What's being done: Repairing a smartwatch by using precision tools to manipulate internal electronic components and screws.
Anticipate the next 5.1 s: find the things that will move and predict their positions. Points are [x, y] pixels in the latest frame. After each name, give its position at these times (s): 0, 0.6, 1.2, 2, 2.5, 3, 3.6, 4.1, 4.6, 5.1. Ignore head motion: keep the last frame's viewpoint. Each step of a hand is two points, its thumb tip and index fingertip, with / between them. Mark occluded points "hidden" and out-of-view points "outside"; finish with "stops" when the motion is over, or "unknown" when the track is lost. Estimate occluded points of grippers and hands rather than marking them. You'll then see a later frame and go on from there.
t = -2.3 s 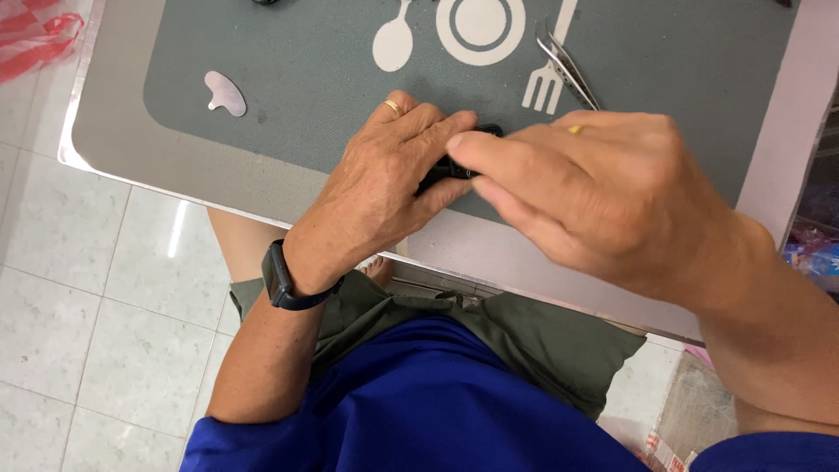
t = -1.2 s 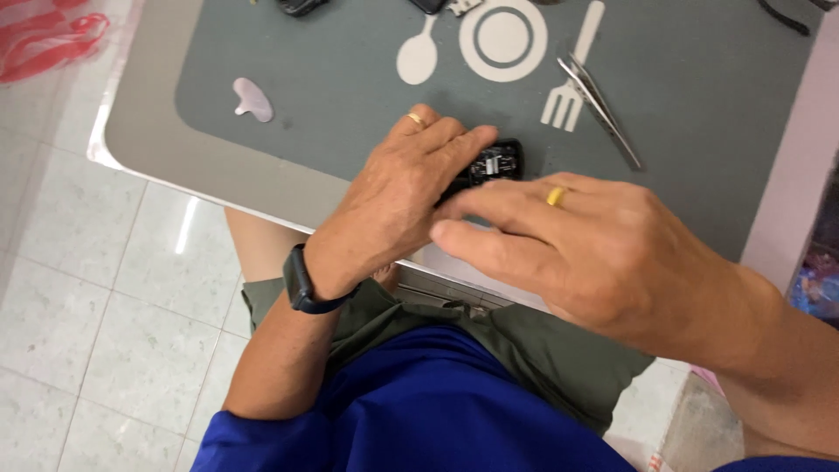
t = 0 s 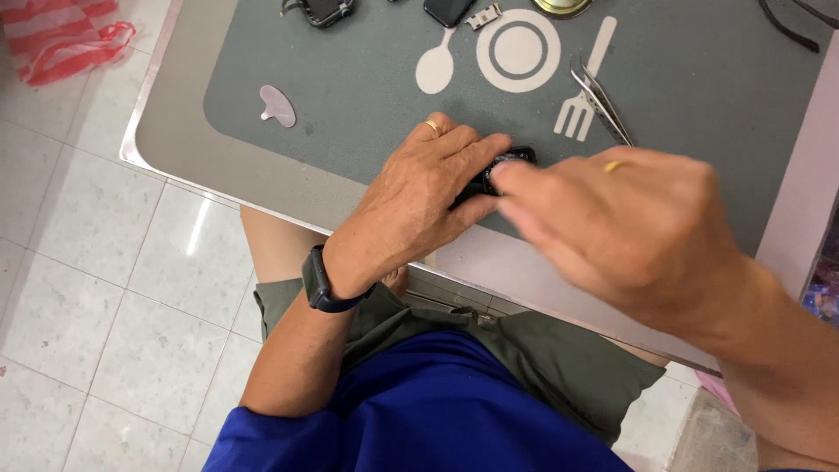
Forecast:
left hand: [499, 195]/[509, 145] [498, 192]/[507, 144] [502, 191]/[511, 144] [510, 204]/[511, 148] [506, 190]/[511, 144] [506, 197]/[513, 141] [510, 205]/[514, 145] [494, 184]/[512, 137] [488, 176]/[508, 142] [490, 176]/[507, 147]
right hand: [505, 199]/[508, 175] [487, 208]/[501, 191] [477, 210]/[485, 204] [518, 189]/[491, 175] [503, 219]/[470, 206] [527, 213]/[471, 209] [519, 197]/[514, 182] [532, 211]/[487, 204] [507, 200]/[467, 200] [508, 199]/[469, 208]

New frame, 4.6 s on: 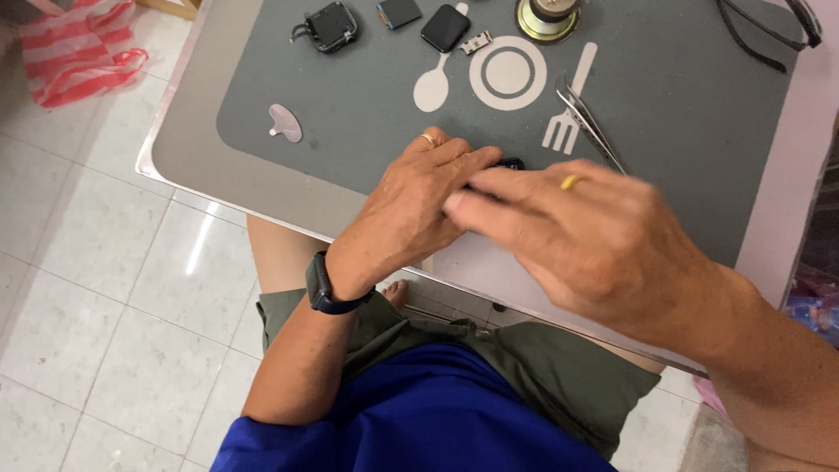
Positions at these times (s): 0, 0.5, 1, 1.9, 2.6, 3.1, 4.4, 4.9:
black precision screwdriver: hidden hidden hidden hidden hidden hidden [634, 139] [750, 194]
opened black smartwatch body with exposed circuitry: [505, 168] [497, 180] [498, 176] [498, 177] [497, 178] [495, 182] [496, 159] [502, 160]
left hand: [481, 185]/[499, 154] [483, 185]/[498, 158] [486, 187]/[499, 154] [493, 184]/[498, 158] [483, 194]/[498, 158] [492, 203]/[496, 159] [476, 200]/[477, 123] unknown
right hand: [497, 203]/[460, 202] [497, 202]/[462, 210] [521, 176]/[472, 190] [486, 216]/[459, 207] [504, 202]/[467, 207] [493, 200]/[486, 189] [630, 99]/[675, 43] [785, 140]/[794, 117]

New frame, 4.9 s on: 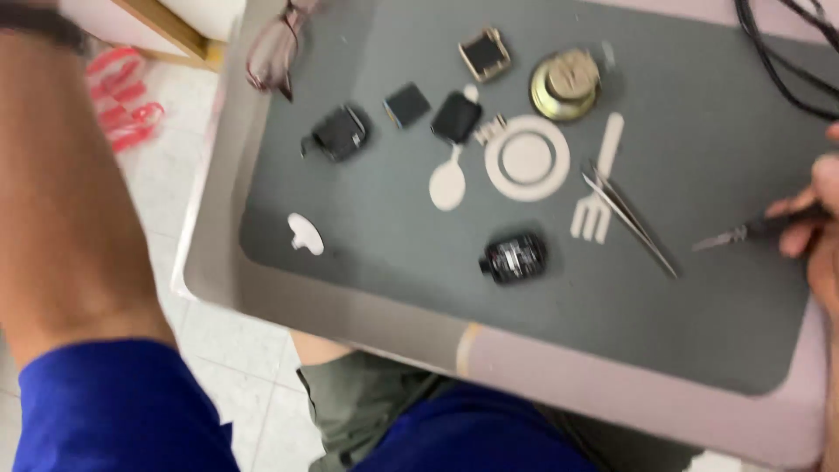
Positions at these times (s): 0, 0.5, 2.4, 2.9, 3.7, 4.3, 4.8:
black precision screwdriver: [780, 223] [761, 223] outside [656, 259] [604, 287] [605, 283] [610, 280]
right hand: [821, 168]/[831, 136] [799, 168]/[801, 137] outside [633, 243]/[626, 183] [565, 261]/[584, 244] [576, 258]/[587, 242] [578, 250]/[602, 241]

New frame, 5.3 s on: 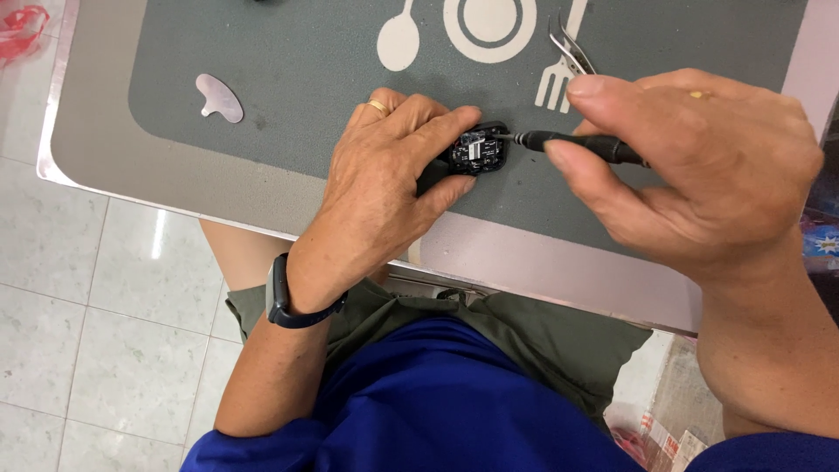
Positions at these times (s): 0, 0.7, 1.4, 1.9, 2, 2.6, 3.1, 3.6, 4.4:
black precision screwdriver: [586, 146] [583, 158] [562, 153] [567, 149] [565, 149] [544, 150] [531, 146] [518, 142] [541, 143]
opened black smartwatch body with exposed circuitry: [476, 149] [482, 153] [482, 155] [482, 155] [483, 155] [482, 155] [479, 159] [466, 165] [475, 159]
left hand: [472, 176]/[478, 110] [472, 179]/[484, 114] [479, 184]/[481, 115] [481, 184]/[481, 119] [480, 184]/[481, 119] [484, 186]/[480, 121] [478, 187]/[463, 156] [473, 185]/[474, 131] [469, 180]/[478, 128]
right hand: [558, 116]/[584, 97] [546, 127]/[565, 105] [525, 134]/[540, 104] [532, 128]/[549, 97] [529, 126]/[548, 99] [519, 130]/[523, 104] [545, 129]/[440, 116] [470, 123]/[475, 75] [478, 111]/[502, 101]

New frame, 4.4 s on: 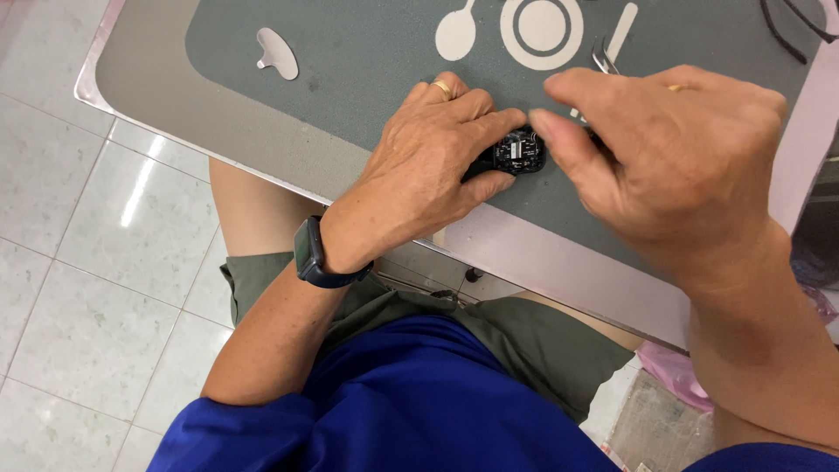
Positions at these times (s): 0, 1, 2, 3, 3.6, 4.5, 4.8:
black precision screwdriver: [593, 138] [581, 132] [583, 126] [629, 159] [613, 168] [619, 173] [600, 172]
right hand: [540, 99]/[562, 95] [565, 111]/[551, 62] [561, 94]/[552, 72] [610, 124]/[616, 99] [582, 137]/[600, 109] [570, 158]/[593, 128] [578, 150]/[580, 111]

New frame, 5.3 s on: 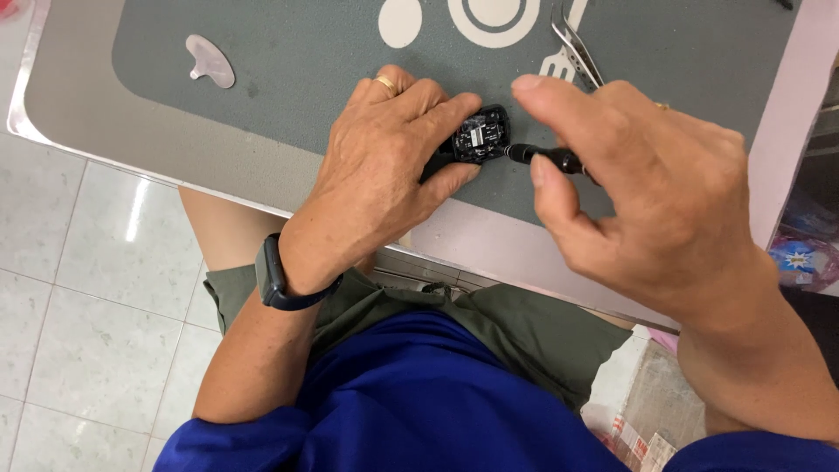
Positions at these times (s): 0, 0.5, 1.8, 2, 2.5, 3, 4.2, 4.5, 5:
black precision screwdriver: [558, 159] [567, 149] hidden hidden hidden [581, 143] [574, 149] [565, 161] [536, 154]
right hand: [560, 144]/[532, 93] [537, 124]/[540, 89] [543, 141]/[516, 110] [522, 148]/[523, 117] [561, 155]/[513, 129] [548, 120]/[552, 99] [544, 131]/[549, 99] [538, 143]/[527, 116] [551, 141]/[518, 113]

